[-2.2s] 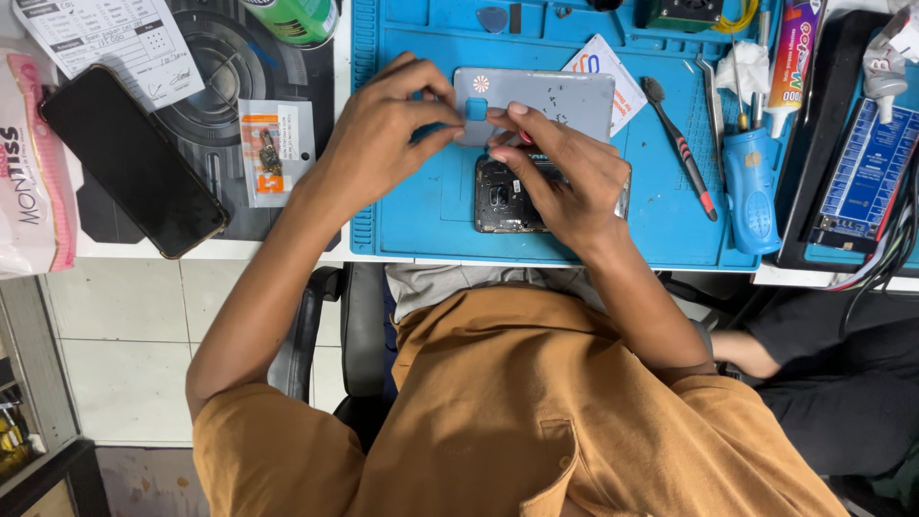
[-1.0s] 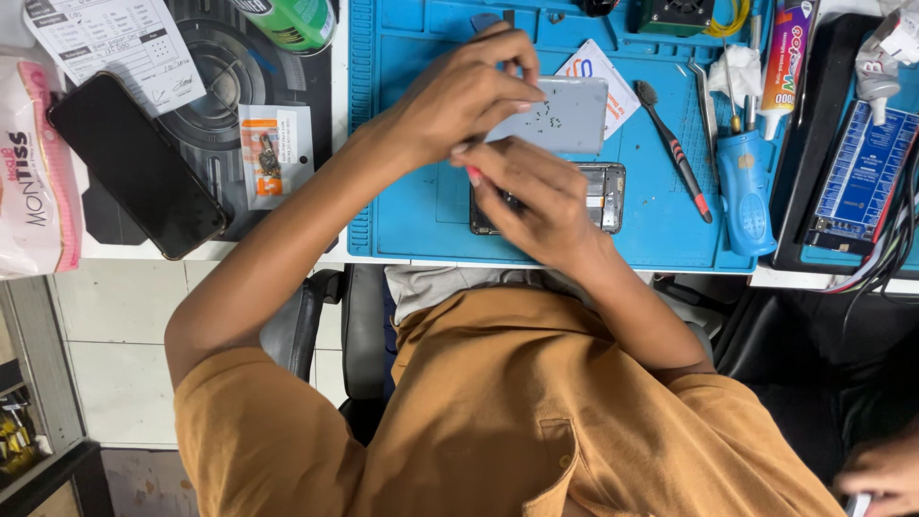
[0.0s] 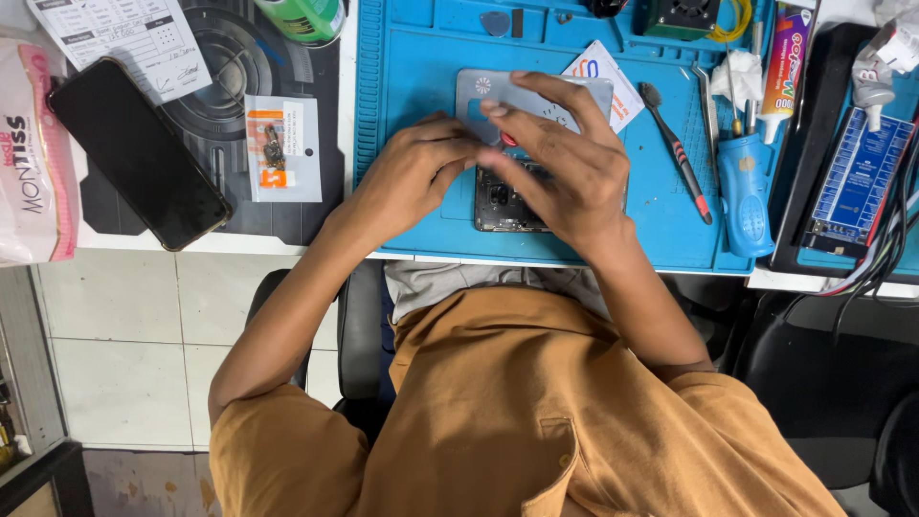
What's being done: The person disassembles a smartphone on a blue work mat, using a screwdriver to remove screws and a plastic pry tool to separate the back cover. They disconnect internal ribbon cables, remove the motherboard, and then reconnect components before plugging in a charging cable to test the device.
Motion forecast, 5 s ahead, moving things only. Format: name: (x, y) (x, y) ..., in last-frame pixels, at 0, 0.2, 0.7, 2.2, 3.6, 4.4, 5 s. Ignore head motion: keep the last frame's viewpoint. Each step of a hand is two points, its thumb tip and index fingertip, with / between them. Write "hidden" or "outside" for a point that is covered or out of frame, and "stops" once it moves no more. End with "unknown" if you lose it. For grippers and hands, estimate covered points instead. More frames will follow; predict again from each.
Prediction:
precision screwdriver with red cap: (503, 145) (503, 145) (508, 148) (512, 147) (501, 165) (499, 149) (504, 143)
right hand: (483, 153)/(492, 107) (490, 155)/(498, 108) (500, 153)/(496, 118) (503, 140)/(502, 108) (489, 172)/(484, 141) (495, 145)/(487, 117) (506, 142)/(487, 108)

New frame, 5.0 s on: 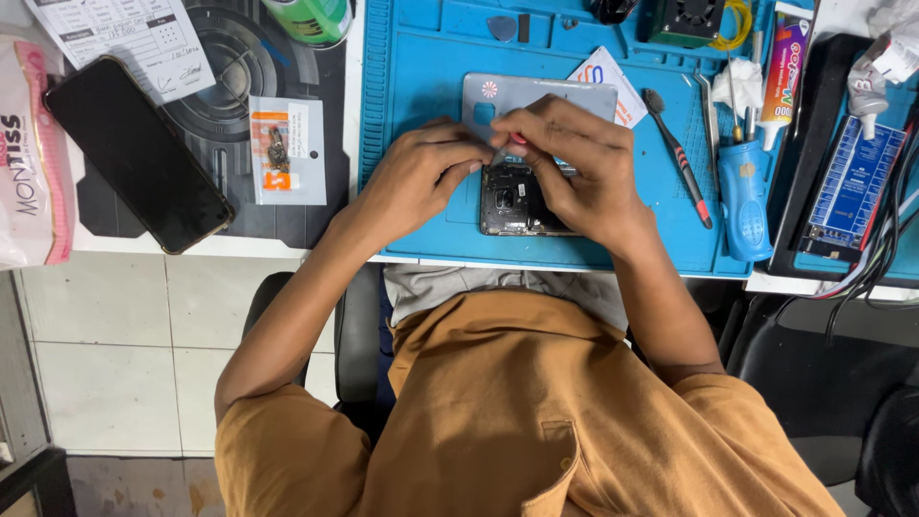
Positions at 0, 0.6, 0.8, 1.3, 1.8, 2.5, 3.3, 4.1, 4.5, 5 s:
precision screwdriver with red cap: (508, 146) (508, 153) (512, 148) (500, 170) (498, 175) (502, 150) (508, 154) (531, 142) (591, 129) (559, 138)
left hand: (476, 165)/(486, 160) (476, 168)/(486, 158) (477, 168)/(490, 156) (473, 169)/(487, 155) (474, 167)/(480, 160) (473, 170)/(484, 163) (477, 170)/(486, 162) (483, 183)/(488, 165) (513, 139)/(522, 132) (530, 119)/(548, 118)
right hand: (509, 145)/(492, 112) (489, 176)/(499, 125) (493, 154)/(500, 124) (483, 197)/(484, 158) (476, 183)/(473, 157) (491, 189)/(495, 133) (497, 181)/(506, 129) (522, 151)/(547, 91) (577, 134)/(634, 71) (545, 152)/(577, 96)

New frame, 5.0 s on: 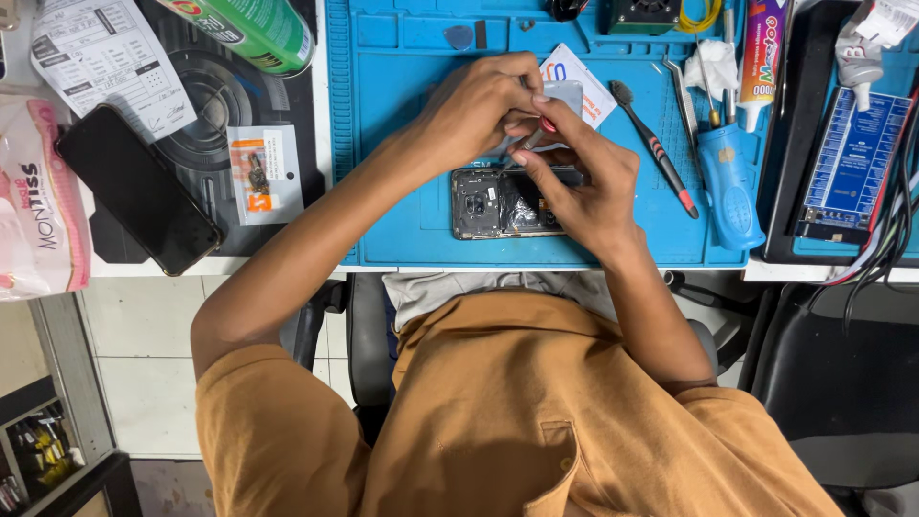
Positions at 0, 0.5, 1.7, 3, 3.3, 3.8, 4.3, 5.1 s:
precision screwdriver with red cap: (528, 139) (487, 169) (501, 169) (514, 163) (518, 161) (521, 151) (519, 150) (496, 154)
left hand: (510, 121)/(527, 118) (499, 107)/(527, 98) (182, 174)/(19, 187) (485, 180)/(497, 168) (488, 183)/(497, 170) (493, 186)/(493, 174) (454, 162)/(450, 149) (475, 119)/(478, 110)
right hand: (518, 155)/(540, 97) (480, 182)/(486, 157) (481, 185)/(488, 152) (509, 159)/(503, 127) (509, 153)/(510, 119) (516, 151)/(523, 105) (512, 152)/(522, 104) (484, 161)/(491, 128)

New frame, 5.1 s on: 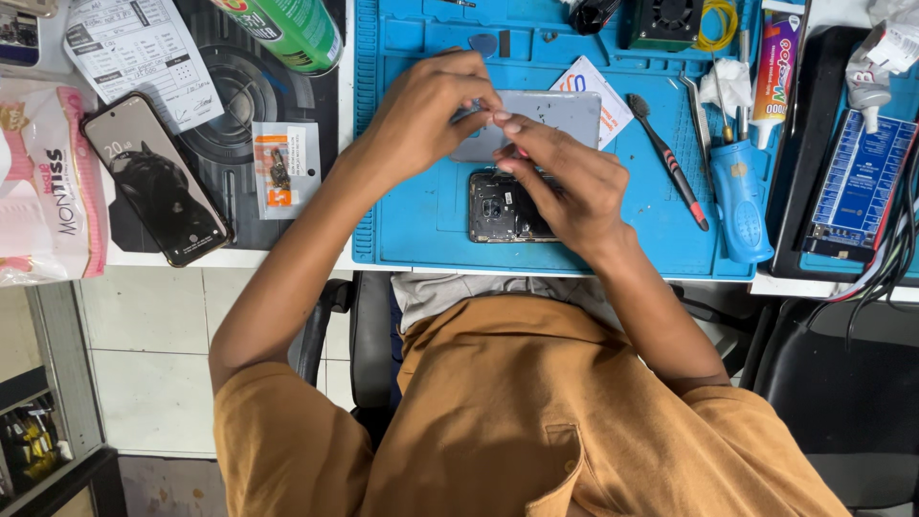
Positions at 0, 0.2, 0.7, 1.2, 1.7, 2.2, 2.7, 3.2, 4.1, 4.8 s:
precision screwdriver with red cap: (513, 152) (497, 174) (491, 174) (514, 159) (505, 156) (512, 155) (513, 155) (519, 154) (579, 128) (641, 174)
left hand: (490, 120)/(494, 111) (509, 127)/(515, 114) (536, 138)/(544, 125) (489, 124)/(504, 114) (474, 187)/(482, 165) (482, 190)/(488, 168) (487, 190)/(490, 170) (488, 192)/(490, 174) (499, 166)/(501, 158) (477, 249)/(514, 188)
right hand: (501, 160)/(510, 127) (493, 171)/(499, 147) (492, 176)/(490, 154) (501, 161)/(499, 126) (526, 162)/(499, 124) (517, 147)/(504, 115) (506, 147)/(511, 117) (509, 160)/(516, 120) (576, 124)/(630, 59) (632, 184)/(639, 151)

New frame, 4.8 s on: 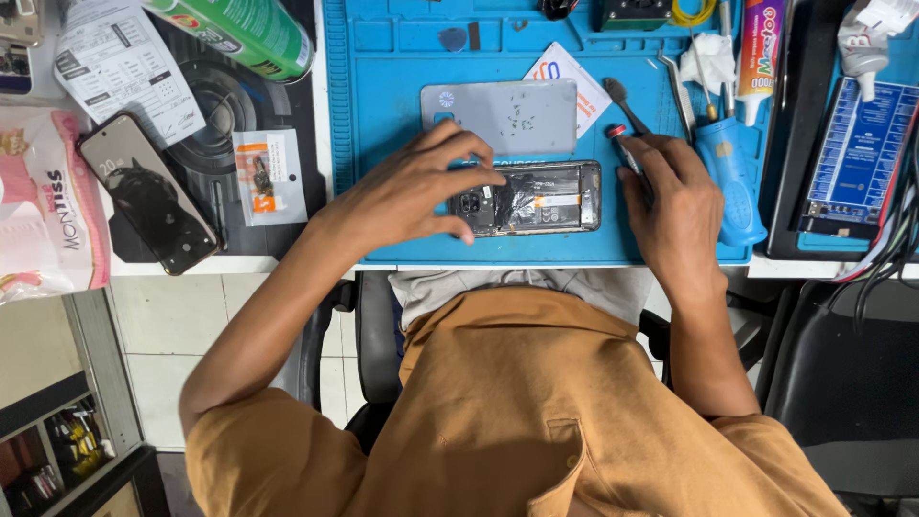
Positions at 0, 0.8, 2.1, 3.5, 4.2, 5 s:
precision screwdriver with red cap: (632, 161) (635, 141) stops
black motherboard cover plate: (478, 205) (478, 212) (487, 216) (432, 199) (409, 202) (414, 197)
left hand: (468, 247)/(502, 184) (468, 227)/(491, 199) (467, 182)/(503, 186) (412, 187)/(444, 191) (426, 234)/(427, 168) (433, 234)/(424, 156)
right hand: (625, 172)/(628, 137) (529, 224)/(530, 189) (516, 238)/(530, 200) (517, 221)/(519, 192) (512, 189)/(501, 188) (507, 187)/(511, 196)

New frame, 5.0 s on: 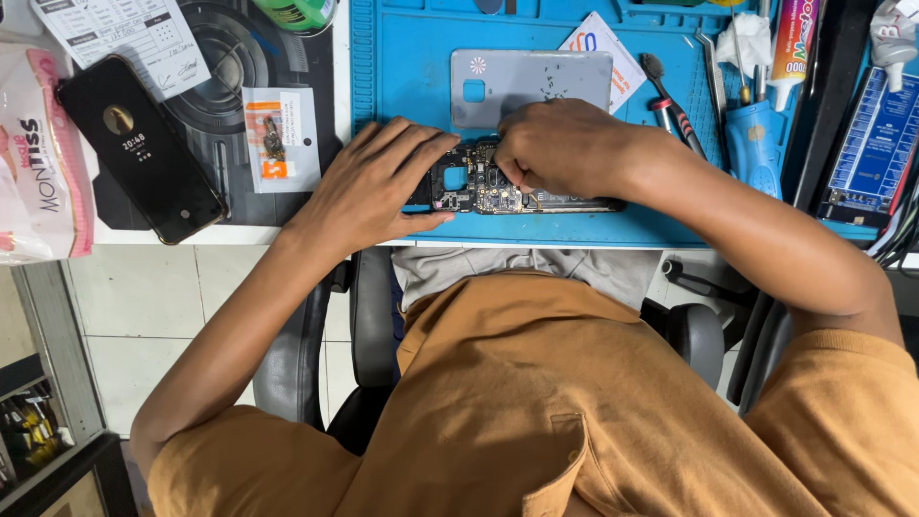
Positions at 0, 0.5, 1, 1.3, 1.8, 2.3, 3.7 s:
left hand: (451, 220)/(447, 138) (448, 222)/(445, 137) (538, 222)/(545, 156) (584, 221)/(610, 142) (581, 223)/(622, 87) (591, 225)/(610, 90) (587, 224)/(608, 89)
right hand: (529, 174)/(534, 184) (537, 189)/(539, 180) (649, 170)/(650, 148) (642, 180)/(646, 151) (645, 161)/(610, 148) (651, 158)/(620, 145) (639, 184)/(603, 185)

